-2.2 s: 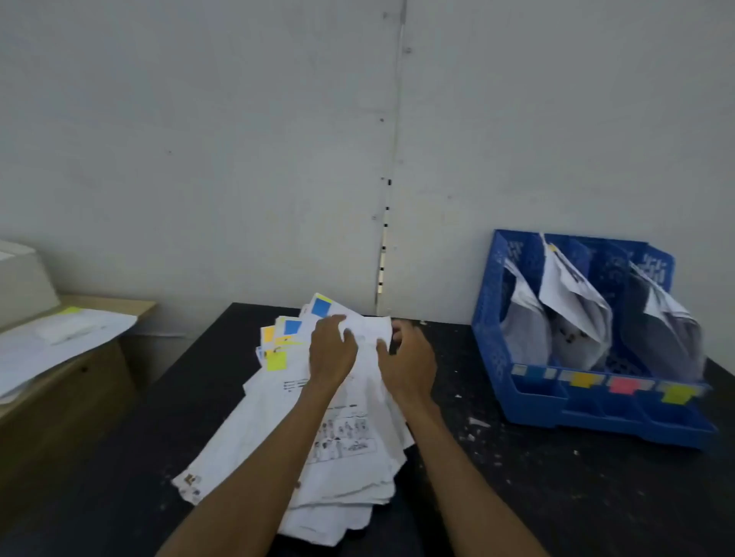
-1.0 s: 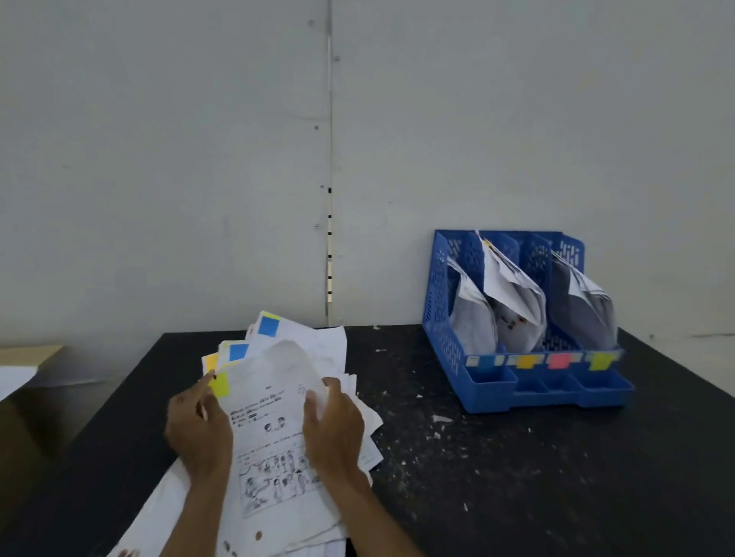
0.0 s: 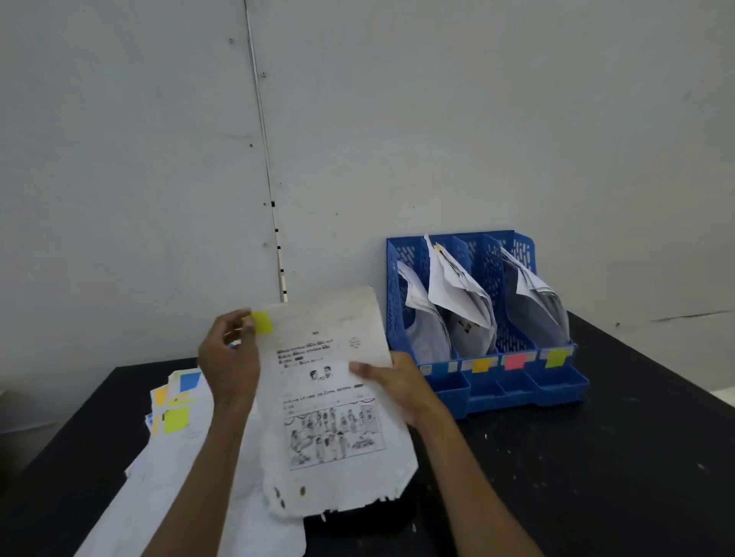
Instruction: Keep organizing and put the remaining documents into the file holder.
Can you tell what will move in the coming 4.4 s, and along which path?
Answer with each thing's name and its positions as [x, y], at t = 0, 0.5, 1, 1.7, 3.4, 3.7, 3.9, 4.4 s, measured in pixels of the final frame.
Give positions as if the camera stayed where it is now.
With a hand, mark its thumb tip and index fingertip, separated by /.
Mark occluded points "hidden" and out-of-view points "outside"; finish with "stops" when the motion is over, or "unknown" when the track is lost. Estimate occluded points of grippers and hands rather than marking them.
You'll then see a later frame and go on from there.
illustrated worksheet with yellow tab: [331, 402] [374, 393] [372, 415] hidden [553, 273] [528, 264] [527, 272] [528, 276]
bundle of papers with pink tabs: [462, 299] [462, 299] [462, 299] [462, 299] [462, 299] [462, 299] [462, 299] [448, 279]
left hand: [247, 321]/[249, 312] [312, 323]/[314, 321] [310, 348]/[311, 344] unknown
right hand: [351, 367]/[352, 363] [395, 362]/[393, 355] [388, 388]/[387, 377] unknown

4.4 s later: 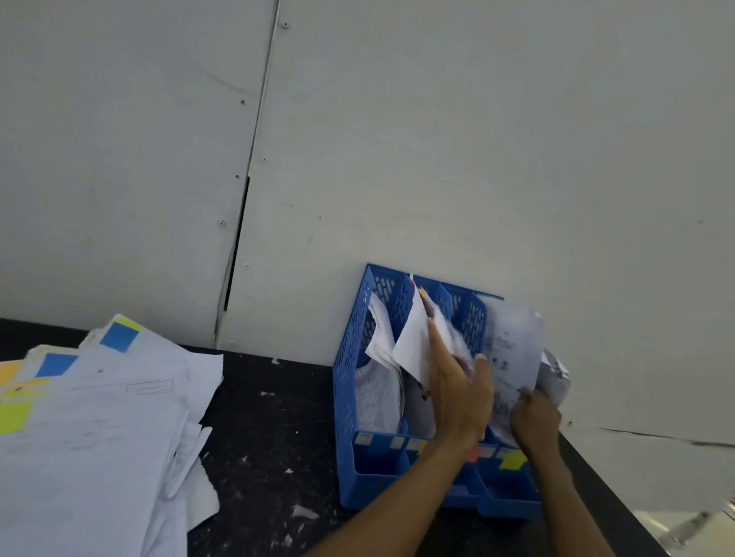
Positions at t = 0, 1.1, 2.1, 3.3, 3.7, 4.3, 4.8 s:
illustrated worksheet with yellow tab: [511, 362] [531, 393] stops
left hand: [482, 354]/[432, 312] [457, 341]/[444, 349] [456, 357]/[453, 345] [435, 347]/[435, 352] [433, 345]/[433, 348] [461, 351]/[454, 350] [439, 349]/[442, 361]
right hand: [528, 391]/[518, 401] [458, 371]/[463, 363] [488, 359]/[468, 398] [483, 360]/[476, 368] [480, 373]/[479, 398] [485, 358]/[472, 396] [483, 369]/[481, 400]

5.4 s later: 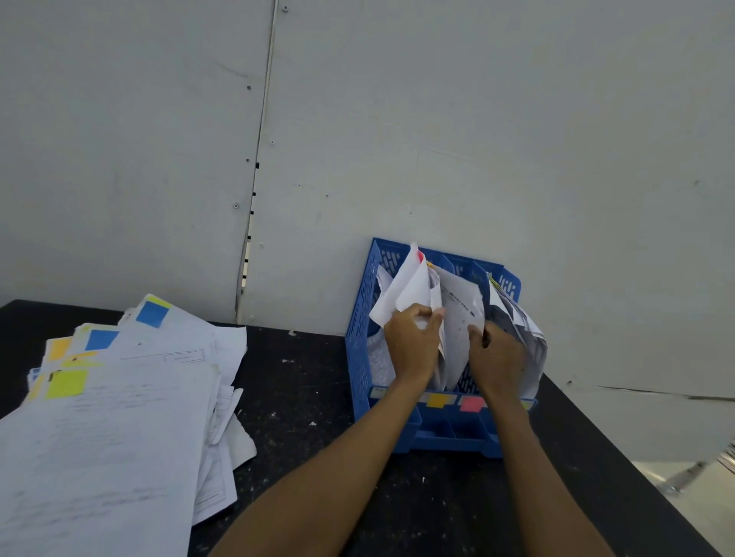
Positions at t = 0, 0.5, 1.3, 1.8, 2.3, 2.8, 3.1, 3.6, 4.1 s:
bundle of papers with pink tabs: [427, 308] [433, 314] [442, 312] [431, 314] [430, 309] [432, 311] [434, 315] [437, 309] [427, 308]
left hand: [440, 305]/[435, 312] [432, 320]/[407, 287] [446, 318]/[453, 322] [424, 320]/[419, 304] [418, 319]/[428, 325] [418, 306]/[421, 316] [421, 316]/[424, 329] [439, 316]/[441, 334] [421, 312]/[428, 336]
right hand: [478, 326]/[478, 345] [461, 317]/[461, 317] [463, 327]/[468, 332] [478, 339]/[481, 331] [458, 342]/[460, 337] [470, 336]/[480, 320] [475, 326]/[486, 327] [469, 329]/[468, 334] [452, 340]/[449, 340]

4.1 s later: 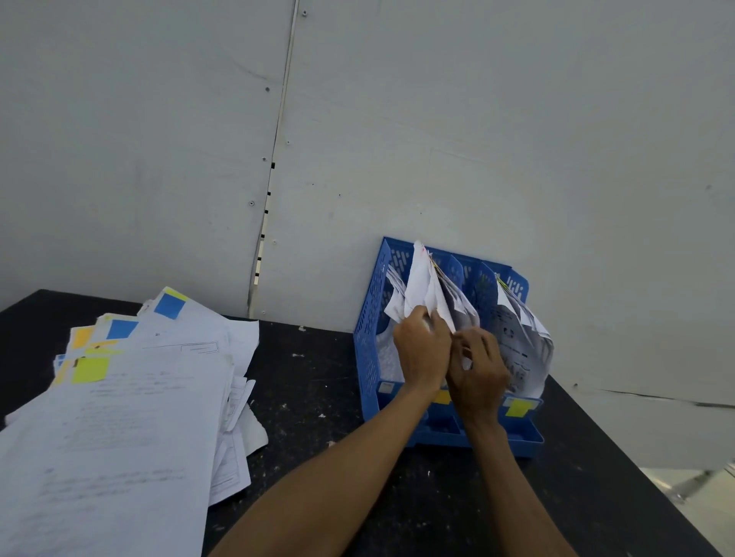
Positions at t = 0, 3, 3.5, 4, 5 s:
faintly written sheet with yellow tab and blue stamp: [126, 440] [126, 440] [126, 440] [126, 440] [130, 456]
bundle of papers with pink tabs: [436, 306] [522, 294] [482, 324] [486, 335] [486, 335]
left hand: [431, 309]/[436, 333] [515, 326]/[525, 337] [524, 325]/[510, 343] [426, 287]/[437, 284] [74, 386]/[49, 368]

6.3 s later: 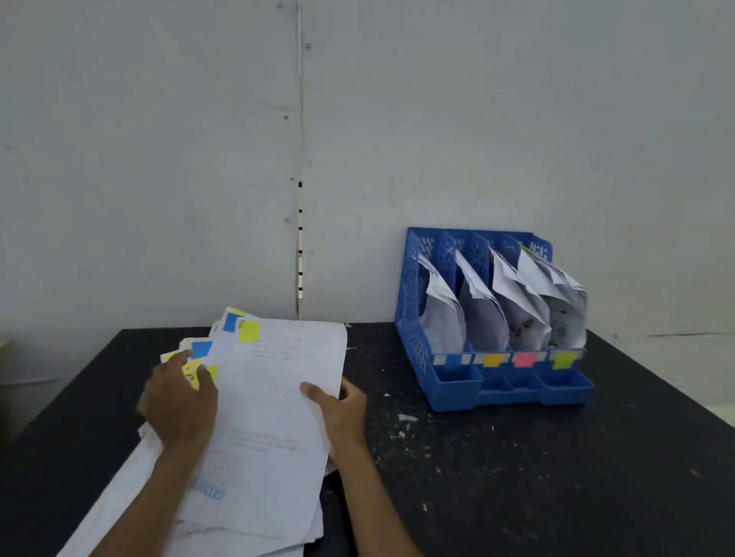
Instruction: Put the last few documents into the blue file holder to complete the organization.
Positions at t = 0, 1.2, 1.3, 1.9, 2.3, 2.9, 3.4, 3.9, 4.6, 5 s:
faintly written sheet with yellow tab and blue stamp: [271, 419] [654, 262] [645, 269] [631, 264] [597, 266] [555, 276] [566, 289] [546, 282] stops
REJECTED-stamped document with yellow tab: hidden hidden hidden hidden hidden hidden [294, 389] [254, 453] [226, 466] [225, 455]
left hand: [198, 375]/[188, 360] [637, 306]/[601, 281] [628, 305]/[592, 289] [590, 260]/[588, 263] [570, 275]/[528, 264] [601, 263]/[561, 260] [571, 265]/[547, 235] [227, 377]/[210, 361] [176, 390]/[169, 379] [165, 380]/[167, 378]
right hand: [301, 389]/[310, 384] [683, 257]/[693, 254] [674, 264]/[686, 263] [662, 265]/[670, 268] [592, 295]/[597, 300] [571, 336]/[572, 336] [573, 318]/[587, 308] [302, 380]/[311, 379] [279, 413]/[291, 401] [287, 400]/[289, 396]

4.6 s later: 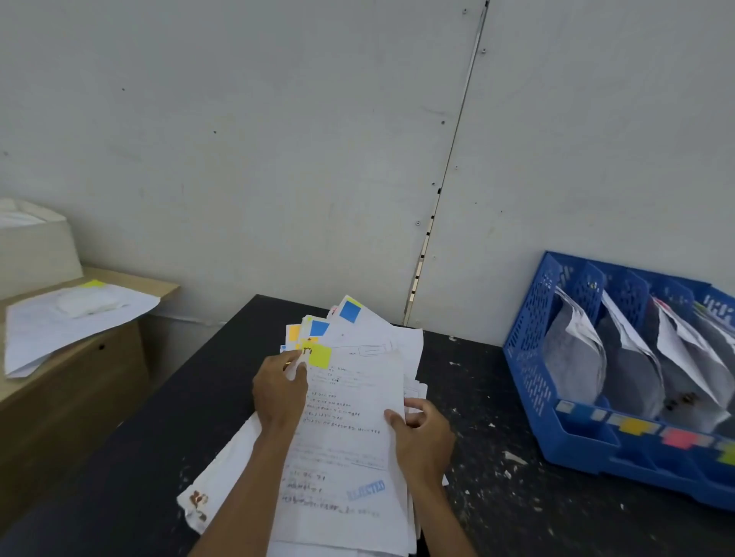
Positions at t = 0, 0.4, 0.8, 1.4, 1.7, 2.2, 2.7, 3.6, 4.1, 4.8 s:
REJECTED-stamped document with yellow tab: [345, 448] [347, 439] [364, 412] outside outside outside outside outside outside outside
left hand: [301, 361]/[295, 350] [296, 350]/[297, 349] [295, 334]/[297, 331] [696, 347]/[689, 310] outside outside outside unknown
right hand: [387, 410]/[400, 402] [397, 400]/[399, 397] [394, 386]/[399, 383] outside outside outside outside unknown

